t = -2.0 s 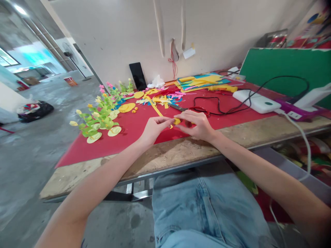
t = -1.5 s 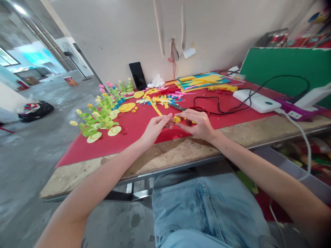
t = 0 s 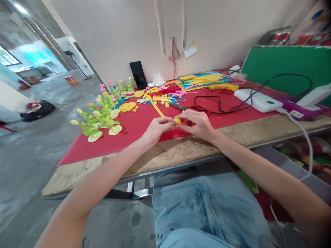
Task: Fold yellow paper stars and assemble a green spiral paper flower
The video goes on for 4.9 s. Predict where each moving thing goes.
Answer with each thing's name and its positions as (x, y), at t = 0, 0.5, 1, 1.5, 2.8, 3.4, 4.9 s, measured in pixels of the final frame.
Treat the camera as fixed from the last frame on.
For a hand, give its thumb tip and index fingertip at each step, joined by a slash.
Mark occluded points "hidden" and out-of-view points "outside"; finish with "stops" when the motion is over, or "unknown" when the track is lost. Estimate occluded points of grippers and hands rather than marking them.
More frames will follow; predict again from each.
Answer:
left hand: (177, 123)/(176, 122) (177, 122)/(177, 122) (180, 123)/(178, 123) (177, 121)/(178, 132) (178, 123)/(178, 129) (178, 128)/(175, 136) (176, 129)/(176, 129)
right hand: (178, 127)/(176, 120) (177, 127)/(177, 120) (179, 123)/(180, 125) (179, 124)/(182, 125) (177, 121)/(180, 129) (181, 133)/(177, 125) (181, 131)/(179, 125)

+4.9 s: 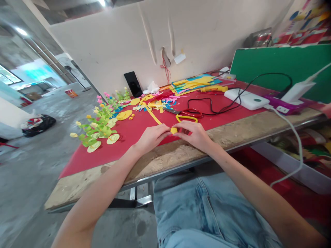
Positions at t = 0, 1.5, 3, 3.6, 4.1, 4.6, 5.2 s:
left hand: (170, 134)/(170, 133) (170, 135)/(171, 134) (170, 136)/(172, 134) (172, 140)/(173, 139) stops
right hand: (174, 135)/(172, 129) (175, 136)/(172, 131) (177, 137)/(174, 130) (176, 141)/(176, 134) stops

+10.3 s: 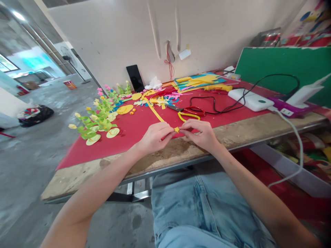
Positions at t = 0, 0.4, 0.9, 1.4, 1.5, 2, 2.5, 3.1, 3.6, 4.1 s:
left hand: (175, 134)/(174, 134) (174, 134)/(175, 134) (174, 136)/(176, 136) (181, 138)/(178, 139) (181, 136)/(177, 139) (180, 136)/(177, 142) (178, 137)/(175, 142) (179, 137)/(178, 140) (182, 135)/(182, 142) (182, 137)/(178, 146)

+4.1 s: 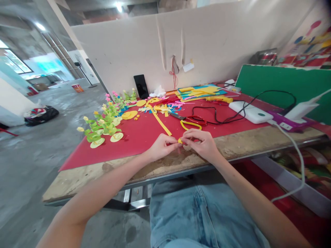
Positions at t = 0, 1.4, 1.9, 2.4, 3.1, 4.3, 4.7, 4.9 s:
small yellow paper star: (180, 141) (138, 116) (138, 116) (138, 116) hidden hidden hidden hidden
long yellow paper strip: (161, 123) hidden (163, 126) (162, 123) (162, 130) (164, 145) (155, 137) (144, 133)
right hand: (184, 140)/(182, 141) (143, 115)/(144, 113) (154, 120)/(156, 114) (160, 125)/(164, 123) (159, 124)/(159, 122) (153, 130)/(156, 132) (157, 119)/(156, 117) (157, 117)/(157, 113)

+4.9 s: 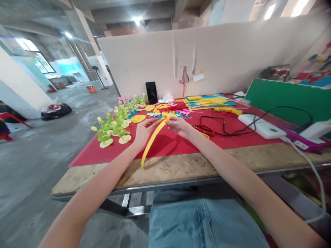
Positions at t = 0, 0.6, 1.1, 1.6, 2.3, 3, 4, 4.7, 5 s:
long yellow paper strip: (153, 138) (150, 138) (149, 144) (149, 142) (151, 142) (151, 145) (180, 141) (186, 138) (187, 138)
left hand: (160, 123)/(159, 120) (159, 125)/(162, 125) (162, 128)/(163, 124) (161, 125)/(160, 124) (161, 125)/(160, 124) (161, 126)/(162, 129) (163, 127)/(163, 125) (164, 136)/(165, 127) (168, 134)/(168, 127)
right hand: (166, 123)/(166, 119) (164, 124)/(165, 123) (161, 126)/(165, 127) (162, 128)/(163, 128) (165, 126)/(163, 122) (162, 126)/(163, 126) (166, 128)/(165, 126) (165, 129)/(167, 126) (166, 130)/(168, 124)

